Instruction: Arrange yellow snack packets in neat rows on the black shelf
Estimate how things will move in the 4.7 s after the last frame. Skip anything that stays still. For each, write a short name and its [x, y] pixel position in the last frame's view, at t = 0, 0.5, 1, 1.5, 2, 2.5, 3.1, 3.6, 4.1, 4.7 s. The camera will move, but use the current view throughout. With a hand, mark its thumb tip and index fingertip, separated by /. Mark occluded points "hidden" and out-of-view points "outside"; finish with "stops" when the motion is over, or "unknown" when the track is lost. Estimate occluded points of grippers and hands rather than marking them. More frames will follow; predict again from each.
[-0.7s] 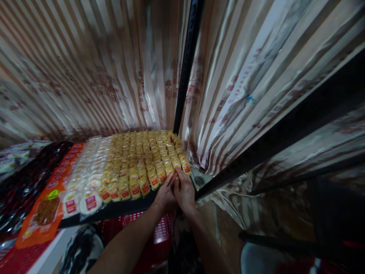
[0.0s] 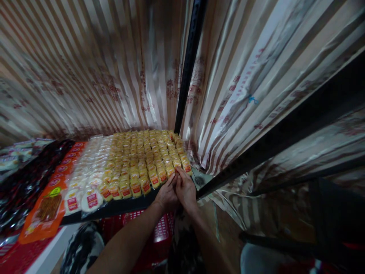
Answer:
row of yellow snack packets: [182, 156] [182, 156] [182, 156] [178, 146] [178, 145] [179, 143] [179, 143] [179, 143] [179, 143] [183, 155]
right hand: [180, 177]/[175, 168] [181, 175]/[176, 167] [182, 165]/[179, 157] [178, 155]/[174, 149] [176, 151]/[174, 146] [174, 149]/[172, 142] [171, 149]/[172, 143] [169, 147]/[169, 139] [169, 147]/[167, 142] [184, 176]/[185, 165]

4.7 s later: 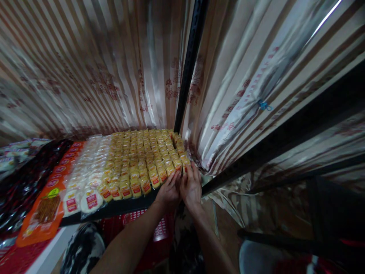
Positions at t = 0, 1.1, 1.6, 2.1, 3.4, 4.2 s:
row of yellow snack packets: [182, 154] [180, 152] [180, 151] [180, 150] [178, 147] [178, 147]
left hand: [183, 194]/[186, 178] [184, 193]/[187, 180] [188, 188]/[194, 175] [189, 191]/[194, 177] [188, 188]/[189, 174] [188, 189]/[188, 173]
right hand: [185, 175]/[185, 164] [187, 174]/[187, 162] [188, 168]/[188, 161] [185, 164]/[187, 157] [184, 149]/[183, 147] [183, 146]/[180, 146]

